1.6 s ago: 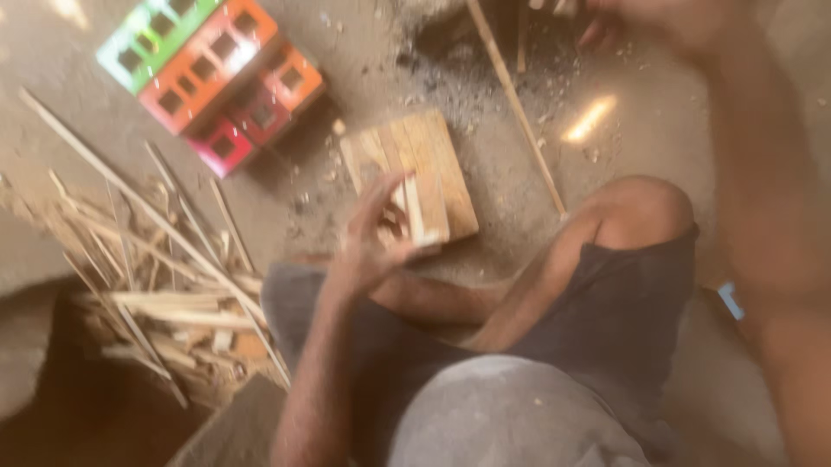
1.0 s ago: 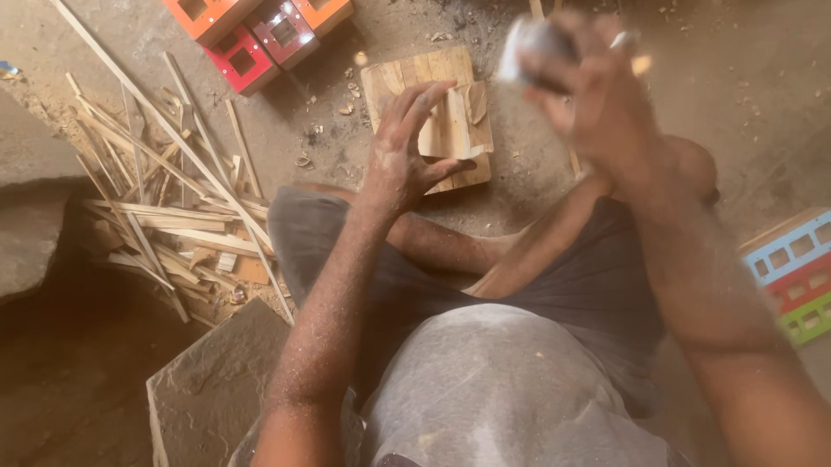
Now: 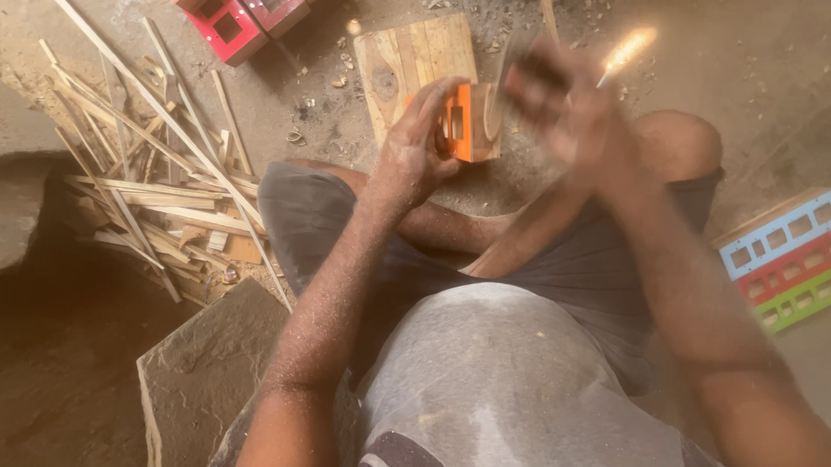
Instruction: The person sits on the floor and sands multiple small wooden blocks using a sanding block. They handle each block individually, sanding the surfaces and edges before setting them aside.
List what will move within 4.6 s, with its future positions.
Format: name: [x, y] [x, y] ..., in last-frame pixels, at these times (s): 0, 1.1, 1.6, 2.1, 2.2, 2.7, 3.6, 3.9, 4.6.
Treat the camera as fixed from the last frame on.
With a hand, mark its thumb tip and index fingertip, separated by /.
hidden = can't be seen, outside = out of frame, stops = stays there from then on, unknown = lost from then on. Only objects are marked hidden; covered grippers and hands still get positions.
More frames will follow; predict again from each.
small dark metal scraper: [526, 78] hidden [597, 84] [590, 169] [684, 205] [826, 354] outside [659, 91] [526, 94]
wooden switch box with orange face: [465, 122] [427, 104] [410, 107] [495, 152] [549, 164] [775, 295] [819, 246] stops
left hand: [460, 155]/[462, 80] [436, 122]/[411, 43] [381, 109]/[411, 82] [474, 145]/[515, 141] [551, 146]/[561, 132] [506, 200]/[497, 196] [367, 156]/[363, 153] [439, 149]/[435, 147] outside
right hand: [526, 112]/[509, 79] outside [594, 98]/[589, 81] [579, 191]/[555, 170] [655, 223]/[641, 186] [804, 346]/[830, 334] [827, 251]/outside [631, 98]/[631, 84] [517, 99]/[519, 78]

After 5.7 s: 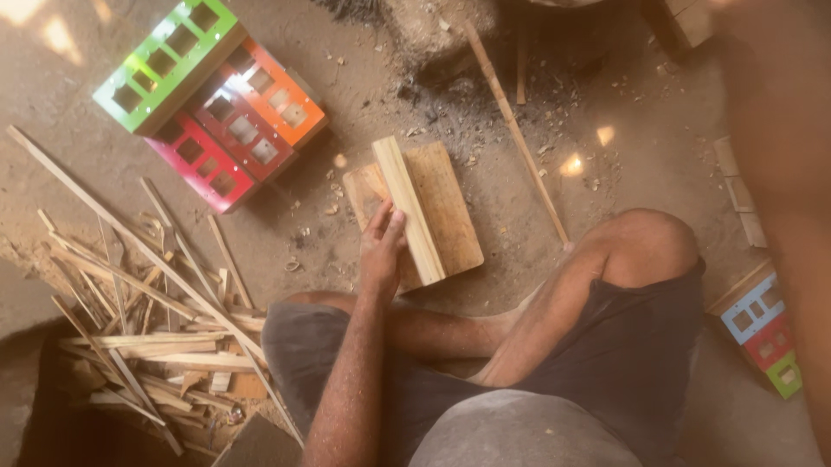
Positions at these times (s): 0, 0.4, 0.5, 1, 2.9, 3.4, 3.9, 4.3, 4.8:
small dark metal scraper: [498, 149] [490, 124] [435, 139] [396, 148] hidden hidden [597, 46] [515, 250] [530, 259]
wooden switch box with orange face: [405, 211] [411, 201] [412, 200] [413, 200] [420, 221] [428, 255] [432, 249] [452, 242] [450, 228]
left hand: [397, 215]/[395, 198] [393, 207]/[401, 192] [395, 205]/[401, 189] [395, 203]/[402, 185] [427, 161]/[401, 151] [449, 280]/[429, 229] [440, 287]/[423, 219] [468, 289]/[446, 218] [479, 262]/[426, 211]

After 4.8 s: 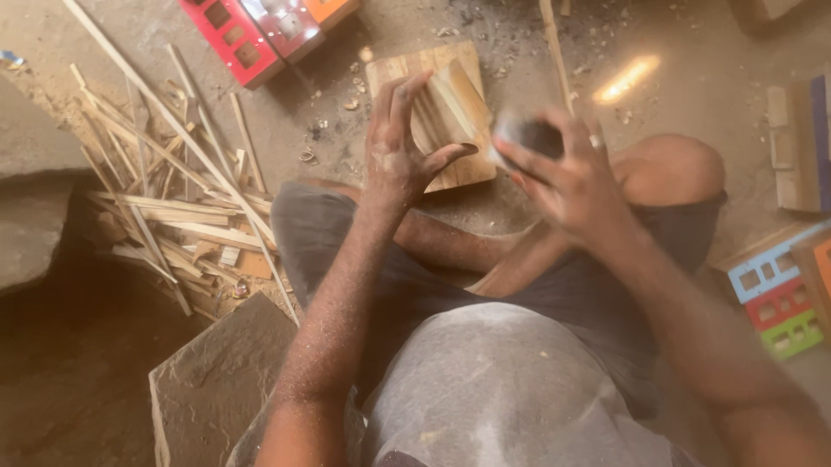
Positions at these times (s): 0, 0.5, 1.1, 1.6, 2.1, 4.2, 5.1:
small dark metal scraper: [523, 143] [520, 156] [533, 170] [460, 52] [430, 52] hidden [507, 122]
wooden switch box with orange face: [451, 110] [471, 149] [458, 100] [421, 95] [426, 111] [414, 36] [459, 133]
left hand: [473, 146]/[424, 70] [470, 183]/[469, 107] [473, 141]/[435, 75] [409, 81]/[402, 71] [382, 84]/[402, 74] [422, 69]/[407, 18] [468, 178]/[457, 86]
right hand: [512, 177]/[498, 145] [523, 184]/[510, 145] [530, 194]/[530, 156] [457, 74]/[451, 35] [429, 108]/[425, 85] outside [519, 149]/[498, 121]

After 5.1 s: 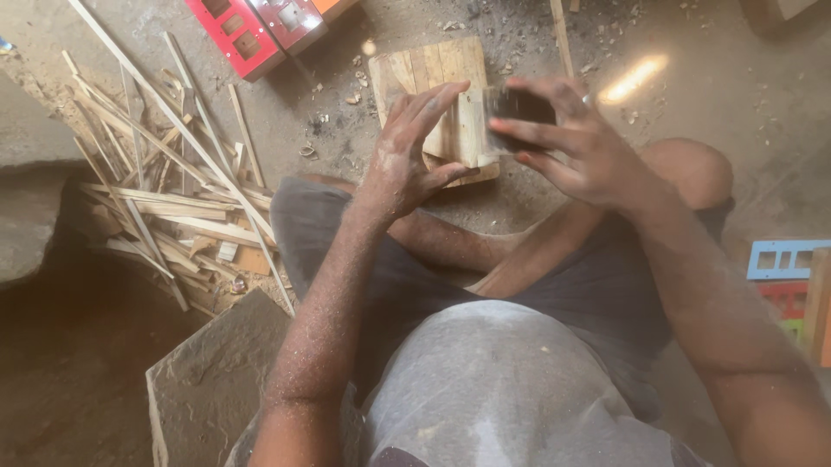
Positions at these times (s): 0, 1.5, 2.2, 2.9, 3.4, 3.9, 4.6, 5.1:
small dark metal scraper: [512, 119] [540, 185] [540, 198] [624, 36] outside [575, 133] [506, 113] [457, 94]
wooden switch box with orange face: [461, 130] [487, 130] [481, 124] [444, 126] [442, 126] [403, 149] [438, 123] [440, 124]
left hand: [469, 177]/[460, 81] [490, 168]/[475, 93] [482, 165]/[463, 85] [465, 158]/[430, 85] [459, 159]/[430, 89] [361, 145]/[413, 129] [431, 102]/[420, 90] [411, 102]/[428, 113]
right hand: [523, 148]/[502, 118] [522, 208]/[516, 169] [533, 221]/[533, 182] unknown

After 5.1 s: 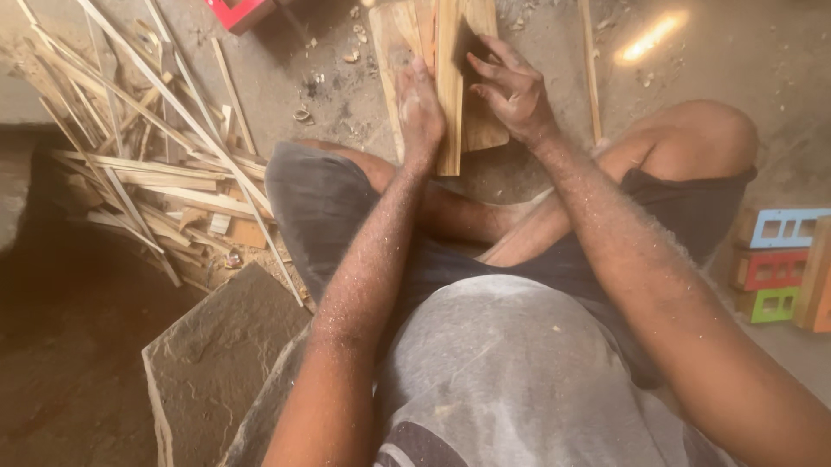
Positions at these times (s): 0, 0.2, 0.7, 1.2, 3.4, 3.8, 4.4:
small dark metal scraper: [467, 49] [489, 68] [470, 108] [484, 110] hidden hidden [560, 127]
wooden switch box with orange face: [447, 84] [443, 83] [446, 83] [447, 85] [440, 92] [438, 96] [478, 127]
left hand: [416, 58]/[432, 73] [416, 54]/[430, 64] [388, 63]/[433, 67] [421, 60]/[429, 63] [437, 57]/[446, 70] [436, 63]/[442, 69] [463, 113]/[482, 101]
right hand: [464, 82]/[454, 51] [480, 87]/[480, 59] [482, 111]/[477, 93] [490, 118]/[493, 102] unknown

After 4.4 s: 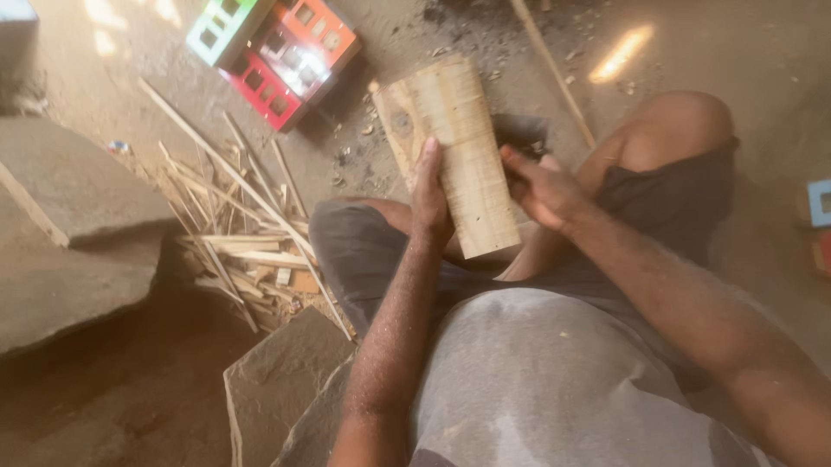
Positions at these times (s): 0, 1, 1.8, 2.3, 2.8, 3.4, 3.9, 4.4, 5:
small dark metal scraper: [519, 136] outside [712, 76] [503, 143] [503, 126] outside outside outside [421, 40]
wooden switch box with orange face: [465, 156] outside outside outside outside outside hidden hidden hidden
wooden switch box with green face: [226, 23] [226, 23] [226, 23] [226, 23] [256, 14] [430, 130] [432, 127] [434, 122] [434, 110]
left hand: [431, 142]/[455, 132] [481, 184]/[478, 172] [412, 183]/[409, 172] [283, 106]/[256, 99] [282, 19]/[247, 13] [423, 140]/[420, 134] [425, 133]/[426, 127] [412, 124]/[432, 131] [421, 112]/[438, 112]
right hand: [512, 150]/[496, 140] outside [682, 86]/[676, 66] [499, 153]/[492, 146] [500, 129]/[508, 129] outside unknown

